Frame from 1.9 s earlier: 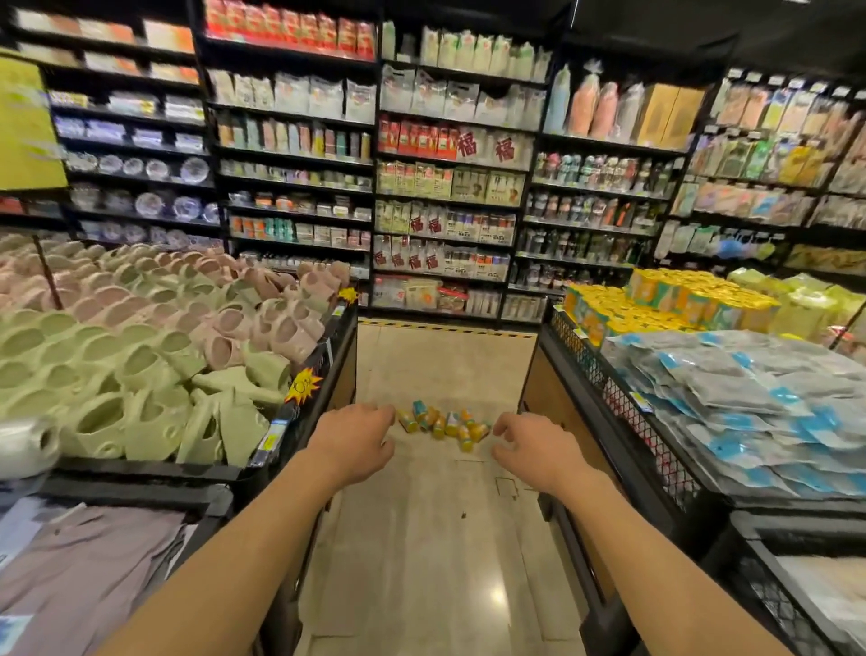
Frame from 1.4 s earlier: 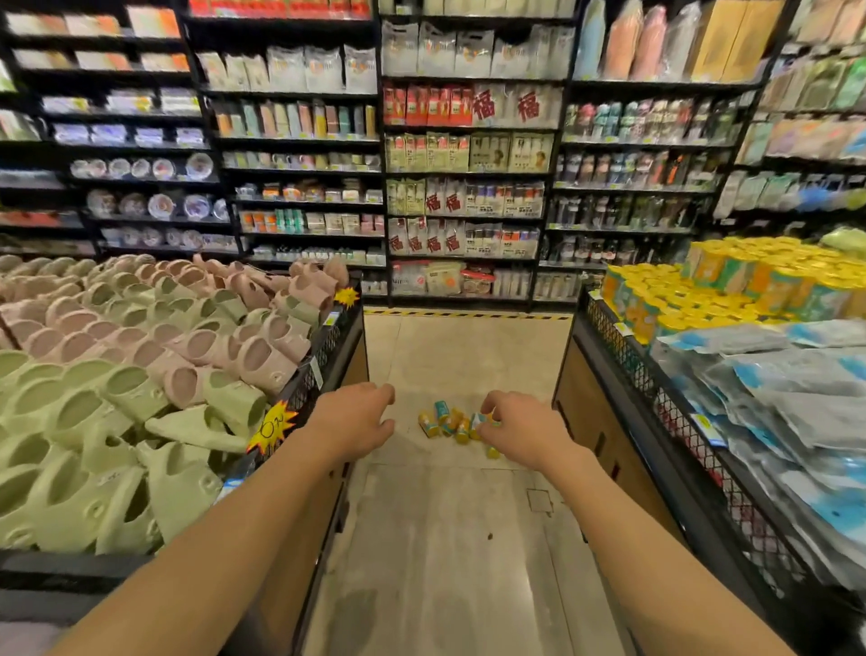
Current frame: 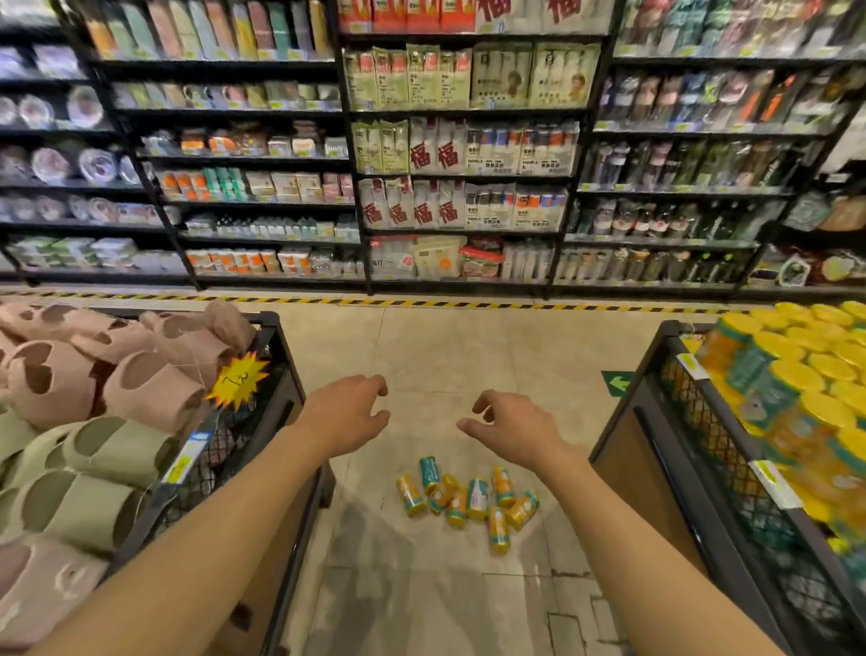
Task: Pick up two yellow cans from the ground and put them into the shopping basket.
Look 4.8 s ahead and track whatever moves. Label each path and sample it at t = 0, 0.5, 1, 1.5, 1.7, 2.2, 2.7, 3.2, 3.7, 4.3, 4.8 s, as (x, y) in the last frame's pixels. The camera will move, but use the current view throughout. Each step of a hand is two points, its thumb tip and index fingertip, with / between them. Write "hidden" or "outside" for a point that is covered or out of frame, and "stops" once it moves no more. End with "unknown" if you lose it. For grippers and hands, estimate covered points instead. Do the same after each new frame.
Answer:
yellow can with teal band: (411, 494) (411, 494) (411, 494) (411, 494) (411, 496) (412, 490) (402, 444) (419, 309) (420, 157) (551, 166) outside
teal can with yellow rims: (430, 473) (430, 473) (430, 473) (430, 473) (429, 473) (431, 475) (431, 439) (457, 316) (482, 160) (623, 194) hidden
left hand: (392, 406)/(386, 387) (386, 338)/(382, 331) (397, 377)/(392, 376) (408, 473)/(393, 478) (412, 477)/(401, 494) (419, 476)/(408, 483) (411, 435)/(403, 437) (431, 294)/(422, 293) (436, 131)/(430, 129) (561, 116)/(588, 120) outside
right hand: (456, 417)/(475, 410) (433, 340)/(449, 341) (437, 369)/(451, 373) (428, 452)/(442, 450) (422, 464)/(437, 461) (418, 472)/(434, 467) (419, 433)/(433, 435) (439, 303)/(456, 310) (465, 151)/(479, 150) (584, 152)/(648, 159) unknown

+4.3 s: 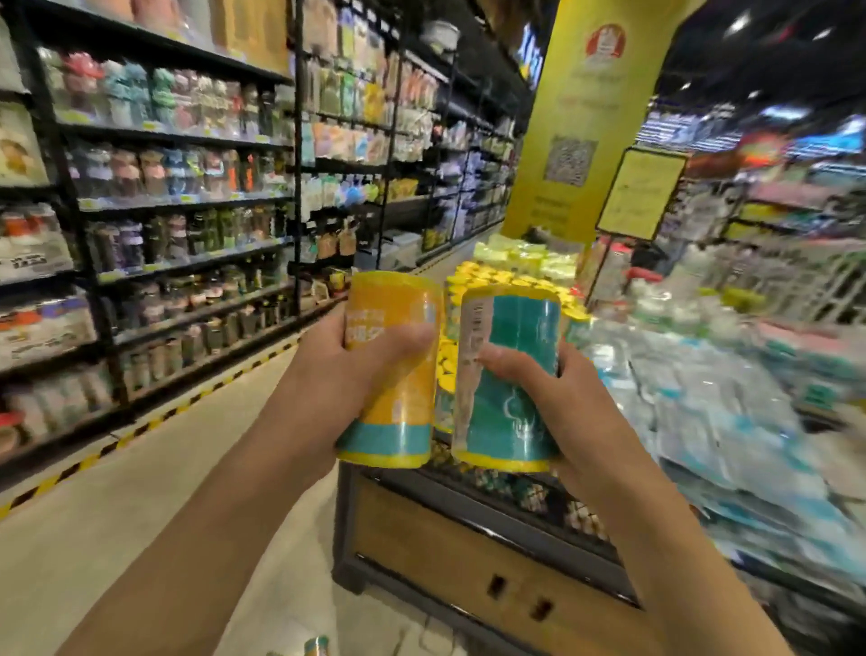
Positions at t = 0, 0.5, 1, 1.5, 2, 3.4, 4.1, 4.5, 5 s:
yellow can with teal band: (390, 369) outside outside outside hidden outside outside outside outside
teal can with yellow rims: (506, 377) outside hidden hidden hidden outside outside outside outside
left hand: (433, 328)/(414, 310) outside outside unknown
right hand: (476, 358)/(488, 332) outside unknown

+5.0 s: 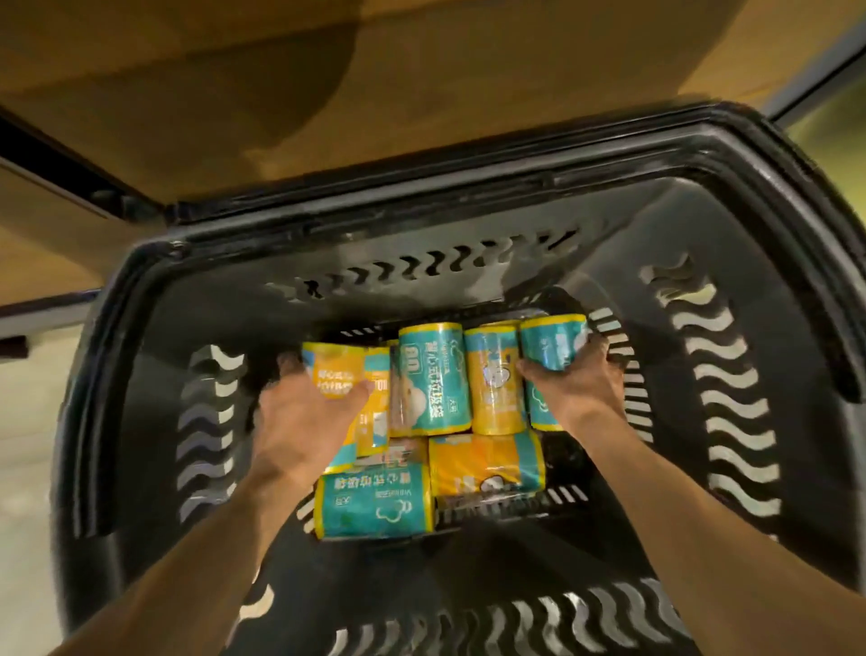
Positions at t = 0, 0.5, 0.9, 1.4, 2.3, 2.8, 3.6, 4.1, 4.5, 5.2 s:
yellow can with teal band: (336, 395) (326, 387) (320, 384) (116, 491) hidden hidden hidden hidden hidden hidden
teal can with yellow rims: (556, 368) (552, 370) (552, 372) (561, 469) hidden hidden hidden hidden hidden hidden
left hand: (373, 377)/(317, 372) (364, 377)/(295, 365) (349, 396)/(285, 358) (91, 404)/(133, 333) unknown
right hand: (518, 357)/(577, 348) (516, 360)/(583, 338) (536, 364)/(584, 326) (387, 306)/(406, 271) unknown

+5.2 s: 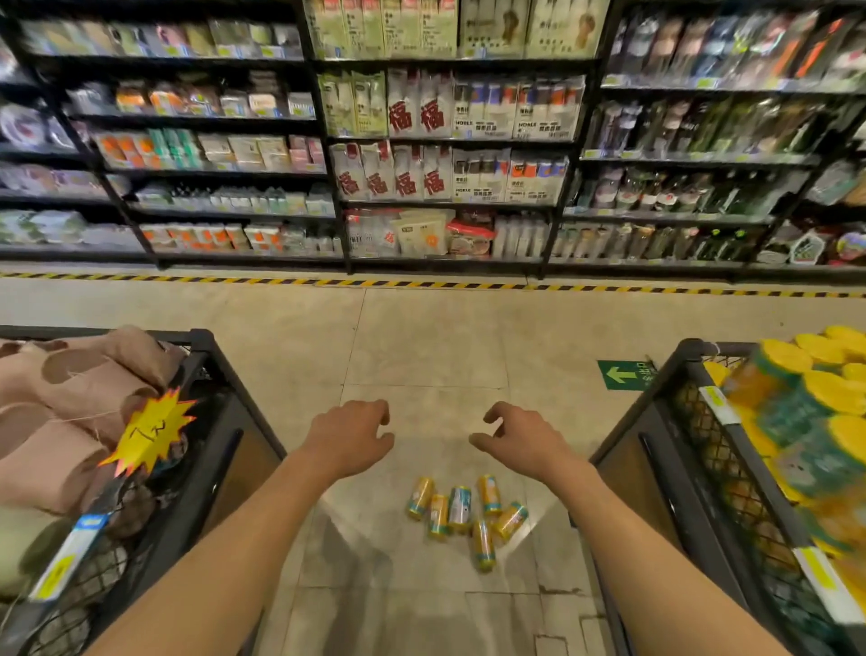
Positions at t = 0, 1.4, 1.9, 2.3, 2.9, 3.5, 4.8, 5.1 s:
yellow can with cartoon figure: (421, 496) (421, 499) (417, 499) (418, 476) (432, 383) (577, 340) hidden hidden
yellow can with cartoon figure: (440, 515) (437, 514) (431, 516) (434, 489) (462, 394) (641, 420) hidden hidden
left hand: (395, 430)/(385, 418) (424, 497)/(410, 487) (427, 496)/(417, 491) (423, 474)/(424, 473) (442, 373)/(440, 367) (593, 326)/(612, 328) unknown
right hand: (468, 436)/(484, 423) (434, 506)/(443, 511) (421, 509)/(437, 509) (422, 482)/(433, 482) (444, 376)/(461, 380) (620, 369)/(667, 379) unknown

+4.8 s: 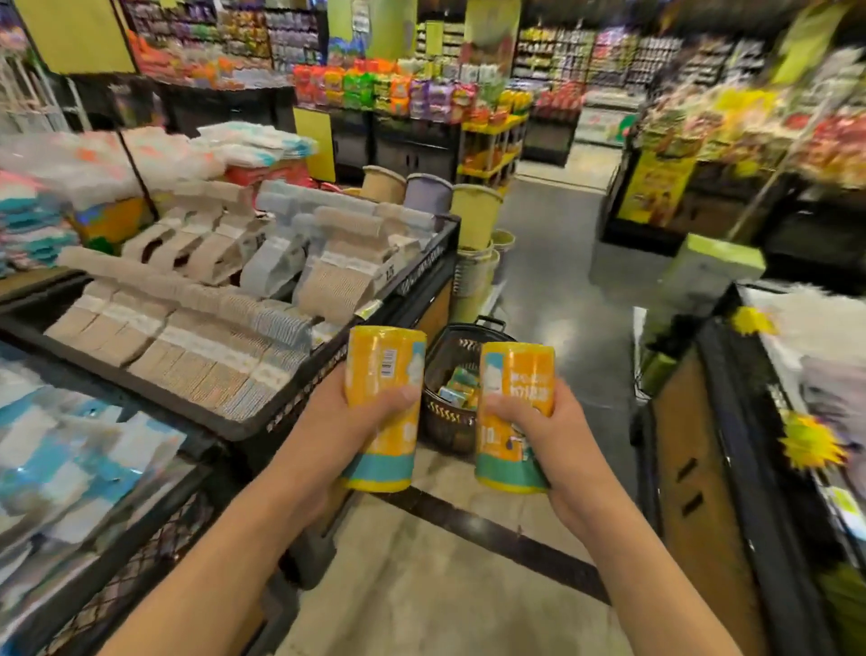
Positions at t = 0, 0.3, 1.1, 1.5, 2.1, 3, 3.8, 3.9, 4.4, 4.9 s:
yellow can with cartoon figure: (383, 408) (434, 328) (540, 263) (540, 239) (486, 246) (461, 337) (449, 396) (449, 395) (453, 390) (458, 390)
yellow can with cartoon figure: (516, 417) (551, 364) (614, 284) (596, 256) (524, 235) (477, 325) (459, 384) (459, 385) (462, 379) (467, 377)
left hand: (423, 395)/(404, 371) (464, 316)/(448, 309) (558, 254)/(537, 257) (558, 233)/(539, 235) (492, 241)/(481, 242) (464, 328)/(454, 339) (453, 389)/(444, 401) (454, 390)/(444, 401) (458, 390)/(446, 394) (456, 342)/(449, 348)
right hand: (484, 396)/(504, 375) (526, 341)/(547, 329) (600, 272)/(609, 267) (584, 248)/(593, 243) (513, 233)/(516, 229) (471, 328)/(469, 323) (458, 389)/(460, 377) (458, 391)/(459, 377) (463, 381)/(459, 375) (464, 333)/(458, 337)

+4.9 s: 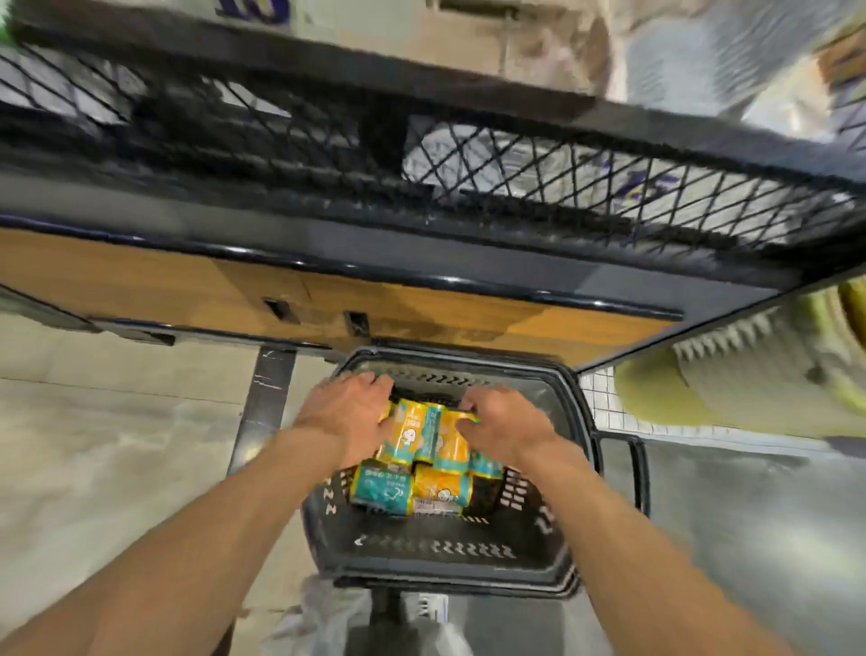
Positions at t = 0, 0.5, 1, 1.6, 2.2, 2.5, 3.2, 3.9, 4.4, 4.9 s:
left hand: (398, 406)/(385, 390) outside unknown
right hand: (459, 417)/(461, 403) outside/(91, 526) unknown

